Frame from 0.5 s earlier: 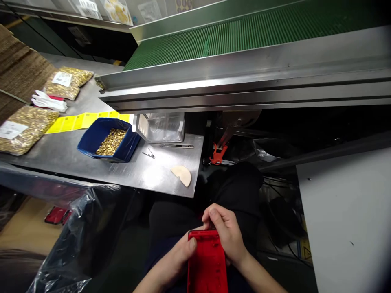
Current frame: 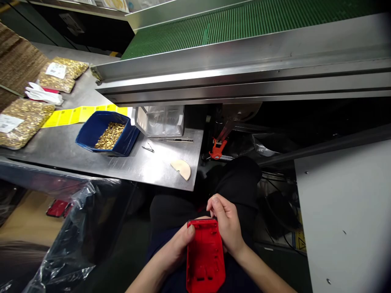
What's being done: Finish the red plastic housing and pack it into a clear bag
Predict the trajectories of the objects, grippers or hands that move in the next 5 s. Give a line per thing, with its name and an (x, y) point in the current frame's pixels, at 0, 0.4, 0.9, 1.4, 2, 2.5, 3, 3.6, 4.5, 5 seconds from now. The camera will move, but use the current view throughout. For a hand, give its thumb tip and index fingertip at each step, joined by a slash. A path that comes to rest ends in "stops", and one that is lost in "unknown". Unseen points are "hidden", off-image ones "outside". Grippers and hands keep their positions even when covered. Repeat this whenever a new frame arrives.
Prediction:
red plastic housing: (205, 256) (205, 258) (207, 257) (206, 256) (201, 244) (169, 256) (154, 271) (175, 247) (189, 248) (188, 248)
metal nail clipper: (148, 148) (148, 148) (148, 148) (148, 148) (148, 148) (148, 148) (151, 155) (197, 201) (208, 204) (212, 202)
left hand: (195, 226)/(221, 229) (195, 225)/(222, 228) (196, 225)/(222, 226) (195, 222)/(220, 225) (184, 251)/(205, 206) (136, 247)/(176, 209) (121, 258)/(170, 224) (155, 232)/(184, 204) (177, 233)/(194, 207) (172, 237)/(194, 213)
right hand: (213, 198)/(208, 213) (214, 199)/(207, 213) (215, 199)/(208, 214) (217, 200)/(210, 214) (214, 193)/(215, 192) (163, 160)/(161, 160) (149, 158)/(152, 155) (194, 201)/(188, 193) (209, 198)/(207, 198) (210, 204)/(208, 201)

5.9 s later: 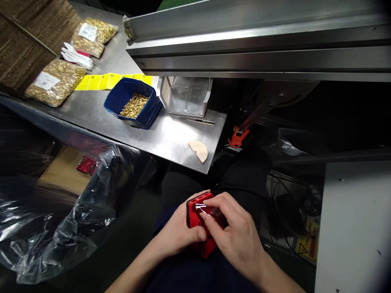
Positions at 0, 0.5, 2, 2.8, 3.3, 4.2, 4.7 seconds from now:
red plastic housing: (200, 220) (205, 223) (206, 231) (203, 224) (209, 227) (164, 194) (175, 224)
metal nail clipper: (203, 208) (205, 205) (215, 212) (206, 220) (232, 190) (173, 138) (173, 138)
left hand: (204, 237)/(211, 196) (207, 228)/(217, 202) (200, 242)/(217, 198) (215, 263)/(213, 199) (202, 238)/(213, 195) (142, 182)/(165, 179) (165, 193)/(191, 187)
right hand: (208, 215)/(202, 209) (212, 209)/(207, 209) (218, 220)/(217, 218) (209, 225)/(205, 226) (231, 194)/(230, 192) (161, 180)/(158, 174) (180, 192)/(181, 213)

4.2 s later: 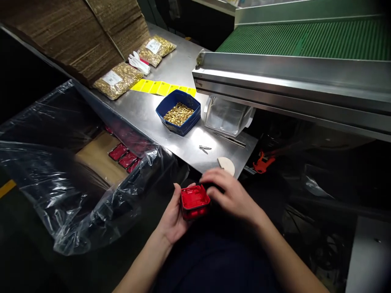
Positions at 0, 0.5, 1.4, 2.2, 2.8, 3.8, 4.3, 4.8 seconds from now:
red plastic housing: (195, 201) (214, 236) (205, 219) (211, 229) (211, 230) (209, 227) stops
beige half-round pad: (227, 165) (227, 165) (237, 195) (224, 236) (220, 235) (224, 228) (217, 228) (224, 228)
left hand: (179, 185)/(196, 186) (209, 203)/(226, 202) (199, 197)/(214, 198) (210, 202)/(220, 206) (211, 202)/(220, 208) (209, 202)/(218, 209) (209, 201)/(218, 209) (206, 200)/(216, 207)
right hand: (204, 189)/(199, 182) (221, 205)/(217, 226) (235, 196)/(233, 192) (229, 239)/(232, 237) (228, 239)/(232, 236) (225, 237)/(228, 235) (223, 235)/(226, 231) (224, 231)/(228, 230)

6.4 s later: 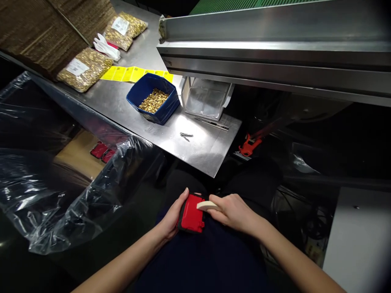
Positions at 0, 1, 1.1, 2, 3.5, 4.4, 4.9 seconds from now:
red plastic housing: (192, 214) (191, 215) (189, 210) (172, 211) (171, 214) (171, 208) (166, 189)
beige half-round pad: (207, 205) (200, 220) (198, 204) (210, 141) stops
orange air blow gun: (249, 145) (249, 145) (249, 145) (245, 149) (199, 209) (244, 148) (247, 144)
left hand: (188, 191)/(199, 196) (190, 189)/(199, 191) (189, 189)/(198, 192) (164, 189)/(187, 190) (169, 228)/(178, 194) (166, 197)/(175, 186) (162, 178)/(174, 176)
right hand: (208, 218)/(211, 217) (199, 220)/(205, 216) (198, 215)/(204, 209) (253, 149)/(245, 142) (204, 213)/(212, 208) (251, 146)/(243, 142) (223, 149)/(219, 141)

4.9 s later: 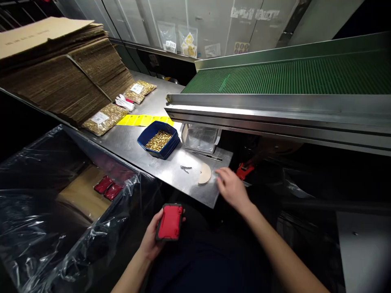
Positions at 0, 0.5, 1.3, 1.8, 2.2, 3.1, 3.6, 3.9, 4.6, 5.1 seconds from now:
red plastic housing: (170, 222) (196, 189) (188, 180) (191, 178) (191, 178) (191, 178) (189, 182) (188, 220) (195, 220) (200, 213)
small clear plastic bag: hidden hidden (189, 141) (182, 141) (213, 191) (171, 222) (165, 210) (177, 212) (191, 207) (195, 202)
left hand: (166, 210)/(177, 208) (195, 179)/(196, 178) (185, 164)/(187, 161) (189, 154)/(192, 153) (211, 184)/(202, 189) (170, 222)/(156, 235) (173, 217)/(162, 232) (172, 212)/(169, 225) (184, 214)/(184, 218) (190, 216)/(192, 220)
right hand: (220, 178)/(216, 171) (204, 163)/(202, 161) (192, 138)/(193, 141) (190, 146)/(190, 148) (216, 186)/(225, 197) (182, 216)/(186, 203) (189, 192)/(187, 194) (197, 236)/(195, 233) (199, 225)/(198, 231) (202, 223)/(199, 225)

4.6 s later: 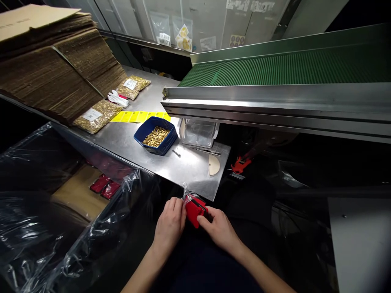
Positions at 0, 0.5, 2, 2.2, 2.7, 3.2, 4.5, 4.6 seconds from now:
red plastic housing: (196, 212) (201, 204) (200, 210) (201, 216) (202, 228) (197, 232) (205, 224) (204, 223)
small clear plastic bag: (191, 199) (196, 194) (199, 202) (200, 211) (200, 224) (197, 230) (203, 225) (202, 224)
left hand: (184, 206)/(185, 211) (191, 208)/(193, 212) (206, 223)/(210, 210) (207, 237)/(208, 206) (200, 236)/(204, 216) (199, 232)/(200, 212) (193, 215)/(191, 226) (192, 214)/(184, 230)
right hand: (200, 216)/(199, 222) (203, 214)/(200, 216) (203, 212)/(201, 217) (207, 210)/(204, 223) (210, 218)/(204, 219) (213, 223)/(209, 220) (213, 219)/(205, 213) (214, 216)/(206, 211)

